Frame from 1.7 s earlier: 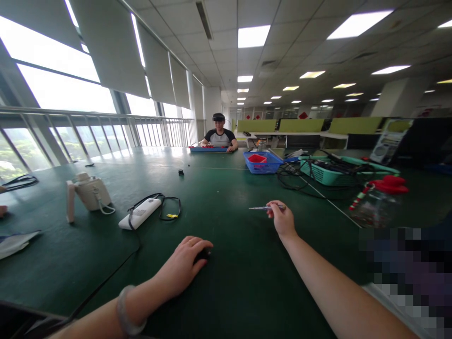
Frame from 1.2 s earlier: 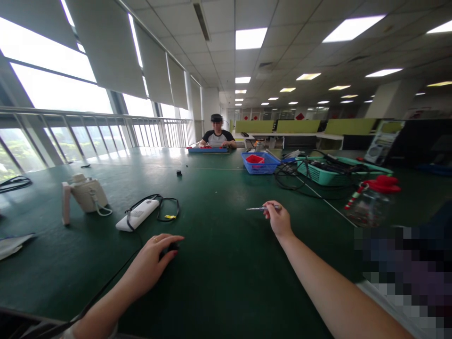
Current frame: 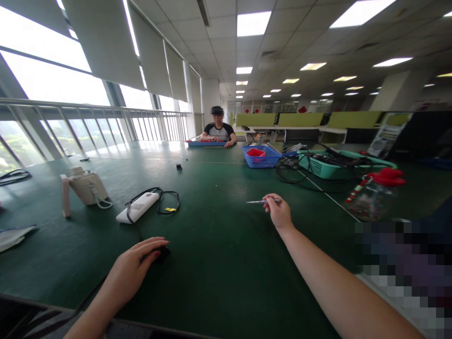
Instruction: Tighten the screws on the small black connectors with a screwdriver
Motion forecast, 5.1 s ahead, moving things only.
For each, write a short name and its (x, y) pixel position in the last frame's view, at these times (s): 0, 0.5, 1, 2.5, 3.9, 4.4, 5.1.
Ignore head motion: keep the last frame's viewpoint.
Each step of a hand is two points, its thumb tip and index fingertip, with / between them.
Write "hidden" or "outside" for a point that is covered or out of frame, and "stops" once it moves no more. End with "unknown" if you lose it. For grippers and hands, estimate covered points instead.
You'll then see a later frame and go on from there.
left hand: (160, 250)/(167, 241) (163, 252)/(166, 242) (152, 245)/(161, 237) (172, 234)/(157, 252) (172, 237)/(157, 250) (157, 252)/(155, 235) (161, 260)/(167, 247)

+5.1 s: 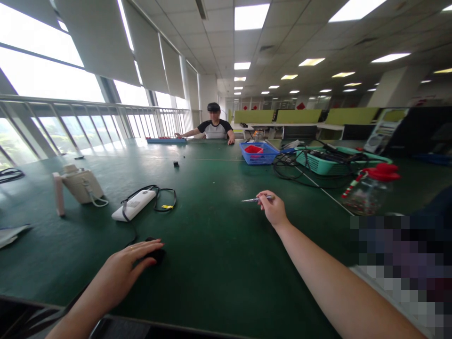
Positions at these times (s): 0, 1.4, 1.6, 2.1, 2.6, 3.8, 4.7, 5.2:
bunch of small black connectors: (155, 252) (152, 249) (152, 248) (153, 252) (157, 248) (167, 244) (169, 245) (243, 212)
left hand: (158, 257)/(164, 244) (161, 243)/(145, 256) (167, 246)/(150, 256) (148, 249)/(150, 235) (151, 247)/(154, 232) (169, 246)/(169, 234) (171, 249)/(171, 239) (242, 214)/(245, 211)

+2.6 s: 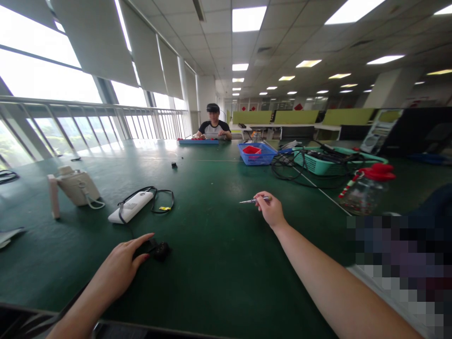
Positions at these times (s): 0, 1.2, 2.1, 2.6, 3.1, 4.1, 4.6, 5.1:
slim silver screwdriver: (256, 200) (256, 200) (255, 199) (256, 197) (247, 198) (246, 211) (240, 221) (239, 225)
bunch of small black connectors: (154, 250) (164, 246) (166, 247) (241, 213) (237, 210) (232, 208) stops
left hand: (147, 250)/(151, 234) (166, 248)/(166, 236) (168, 251)/(168, 241) (240, 216)/(243, 212) (236, 212)/(239, 204) (233, 212)/(234, 202) stops
right hand: (257, 196)/(254, 199) (257, 195)/(254, 199) (257, 195)/(254, 200) (253, 196)/(251, 197) (245, 202)/(243, 198) (242, 209)/(242, 212) (233, 229)/(239, 230) (229, 230)/(238, 231)

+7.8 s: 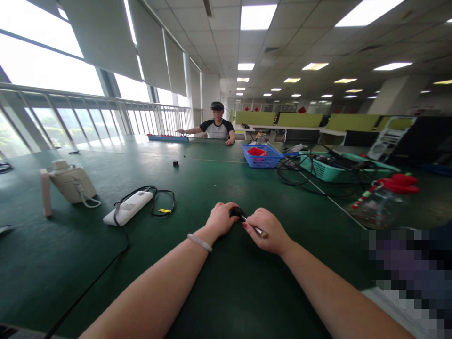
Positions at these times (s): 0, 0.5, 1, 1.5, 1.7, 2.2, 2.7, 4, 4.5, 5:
slim silver screwdriver: (254, 226) (264, 212) (261, 217) (255, 223) (256, 223) (259, 217) stops
right hand: (245, 224)/(250, 233) (257, 209)/(260, 208) (254, 213)/(255, 213) (248, 219)/(241, 215) (249, 219)/(243, 217) (254, 214)/(252, 214) stops

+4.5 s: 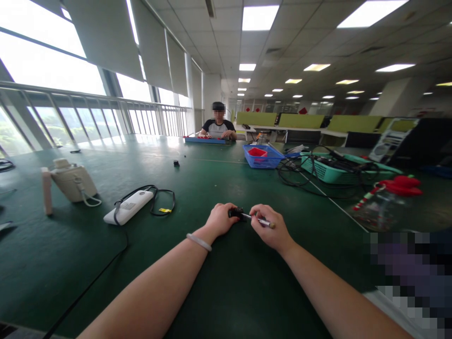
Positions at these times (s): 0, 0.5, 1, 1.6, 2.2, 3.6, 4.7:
slim silver screwdriver: (258, 219) (259, 221) (260, 218) (261, 216) (263, 207) (274, 213) (265, 211)
bunch of small black connectors: (235, 214) (235, 213) (235, 213) (235, 214) (235, 214) (242, 220) (243, 221)
left hand: (238, 219)/(237, 210) (238, 219)/(237, 210) (238, 219)/(238, 208) (238, 219)/(237, 208) (238, 219)/(238, 209) (243, 226)/(246, 214) (243, 228)/(247, 214)
right hand: (255, 217)/(251, 217) (255, 217)/(251, 217) (256, 216)/(252, 216) (255, 213)/(254, 214) (262, 205)/(261, 205) (275, 202)/(276, 210) (264, 205)/(260, 212)

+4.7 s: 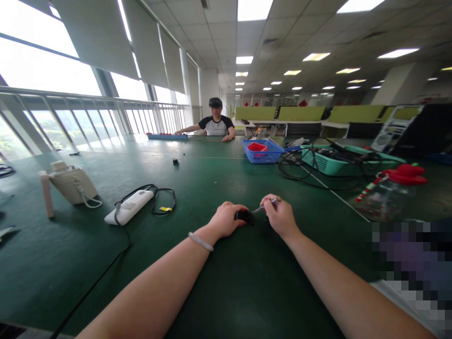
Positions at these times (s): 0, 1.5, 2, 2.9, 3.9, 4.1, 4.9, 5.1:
slim silver screwdriver: (265, 205) (259, 207) (278, 199) (280, 205) stops
bunch of small black connectors: (244, 217) (240, 213) (239, 209) (248, 221) (168, 272) (148, 270) (138, 261) (140, 261)
left hand: (244, 223)/(247, 209) (242, 219)/(244, 207) (234, 206)/(238, 195) (257, 229)/(257, 211) (171, 283)/(187, 269) (151, 277)/(166, 264) (124, 254)/(136, 241) (134, 257)/(144, 244)
right hand: (264, 199)/(260, 207) (257, 202)/(254, 210) (285, 189)/(279, 197) (287, 189)/(284, 199) (284, 191)/(284, 200) stops

